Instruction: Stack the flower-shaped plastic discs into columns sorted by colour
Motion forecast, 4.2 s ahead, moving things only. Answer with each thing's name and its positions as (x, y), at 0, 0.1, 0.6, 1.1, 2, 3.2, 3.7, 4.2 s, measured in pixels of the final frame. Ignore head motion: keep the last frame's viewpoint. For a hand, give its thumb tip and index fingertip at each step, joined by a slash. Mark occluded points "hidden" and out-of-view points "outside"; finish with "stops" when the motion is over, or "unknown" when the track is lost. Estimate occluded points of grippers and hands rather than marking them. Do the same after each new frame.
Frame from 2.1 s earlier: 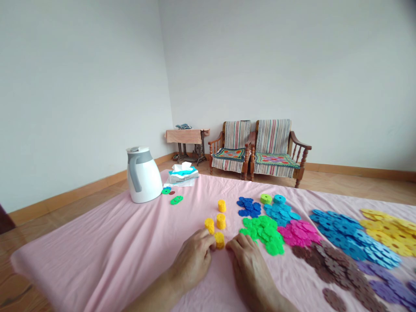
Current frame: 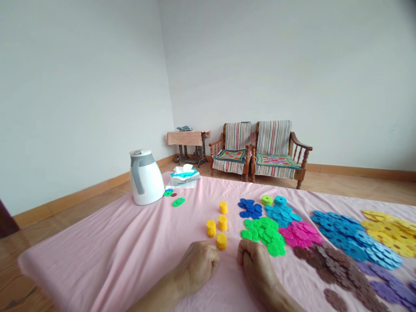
pile of light green discs: (265, 234) (265, 234) (265, 234) (265, 234) (265, 234) (275, 240) (265, 244) (277, 253)
left hand: (209, 264)/(210, 278) (211, 263)/(210, 278) (218, 260)/(211, 280) (218, 253)/(213, 276) (250, 257)/(262, 264) (285, 260)/(278, 243) (298, 256)/(292, 232) (291, 260)/(278, 234)
right hand: (248, 259)/(241, 265) (249, 259)/(241, 266) (247, 259)/(239, 265) (249, 262)/(237, 264) (319, 262)/(310, 265) (301, 267)/(286, 250) (308, 260)/(297, 250) (310, 259)/(300, 250)

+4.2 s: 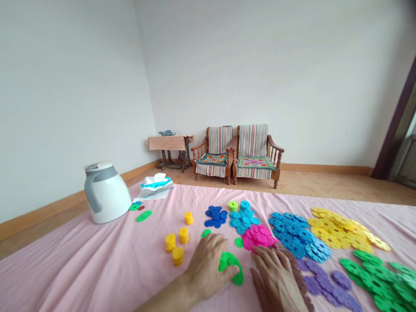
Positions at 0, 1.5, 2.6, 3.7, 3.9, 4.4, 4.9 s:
pile of light green discs: (229, 265) (232, 294) stops
pile of dark blue discs: (216, 217) (216, 217) (221, 212) (225, 254) (218, 256) (225, 256) (217, 262)
left hand: (238, 271)/(232, 245) (250, 263)/(244, 238) (228, 216)/(224, 205) (228, 242)/(228, 239) (214, 221)/(217, 216) (224, 246)/(227, 247) (196, 274)/(198, 291)
right hand: (257, 267)/(250, 259) (268, 261)/(259, 257) (267, 261)/(257, 255) (267, 261)/(257, 256) (268, 262)/(257, 254) (267, 261)/(257, 258) (254, 265)/(247, 258)

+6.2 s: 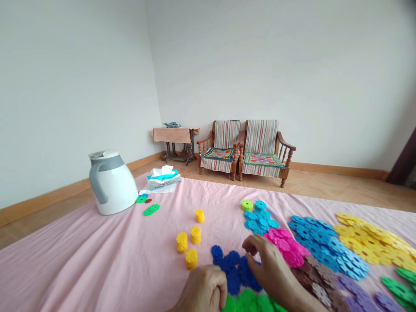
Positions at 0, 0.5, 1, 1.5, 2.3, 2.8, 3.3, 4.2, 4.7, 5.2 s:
dark blue flower disc: hidden (249, 267) (228, 233) (223, 232) (223, 232) (223, 232) (223, 232) (223, 232) (223, 232) hidden
dark blue flower disc: hidden hidden hidden hidden hidden hidden hidden (232, 254) (228, 229) (223, 231)
right hand: (252, 256)/(245, 255) (258, 278)/(247, 271) (233, 233)/(230, 233) (230, 230)/(225, 225) (246, 253)/(240, 247) (258, 272)/(244, 261) (249, 246)/(242, 245) (237, 261)/(230, 254) (230, 234)/(226, 231) (227, 235)/(221, 232)

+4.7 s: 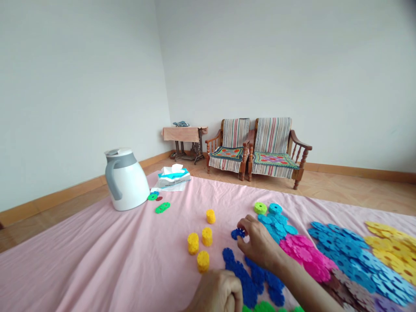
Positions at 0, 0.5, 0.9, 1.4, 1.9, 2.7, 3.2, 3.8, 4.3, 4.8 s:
dark blue flower disc: hidden hidden hidden (249, 258) (245, 256) (236, 233) (234, 234) (234, 234) (234, 234) hidden
dark blue flower disc: (228, 254) (228, 254) (228, 254) (228, 254) (228, 254) (228, 254) (228, 254) (229, 255) (242, 228) (235, 232)
right hand: (243, 237)/(239, 234) (240, 238)/(233, 234) (246, 238)/(240, 235) (257, 265)/(251, 258) (252, 262)/(240, 247) (241, 232)/(240, 231) (243, 231)/(240, 232) (236, 264)/(228, 256) (244, 224)/(242, 228) (240, 228)/(238, 231)

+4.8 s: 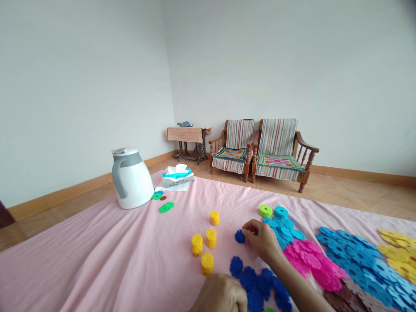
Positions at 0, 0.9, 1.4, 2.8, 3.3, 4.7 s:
dark blue flower disc: (237, 263) (237, 263) (236, 263) (240, 234) stops
left hand: (233, 305)/outside (235, 309)/outside (238, 311)/outside (233, 303)/outside (234, 303)/outside (239, 291)/(248, 281)
right hand: (245, 231)/(243, 234) (242, 240)/(238, 223) (248, 271)/(236, 261) (245, 232)/(245, 232) (248, 234)/(247, 237) (279, 280)/(279, 288)

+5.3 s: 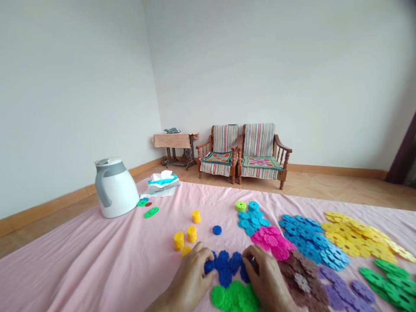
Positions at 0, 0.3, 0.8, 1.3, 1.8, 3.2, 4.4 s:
dark blue flower disc: (209, 266) (216, 226) (218, 225) (219, 226) stops
dark blue flower disc: hidden (211, 256) (211, 256) (211, 256) (211, 256) (211, 256) (218, 222)
left hand: (210, 274)/(214, 266) (216, 230)/(218, 227) (216, 228)/(219, 227) (218, 230)/(220, 227) (216, 235)/(225, 224) (220, 232)/(225, 228) (216, 227)/(219, 222)

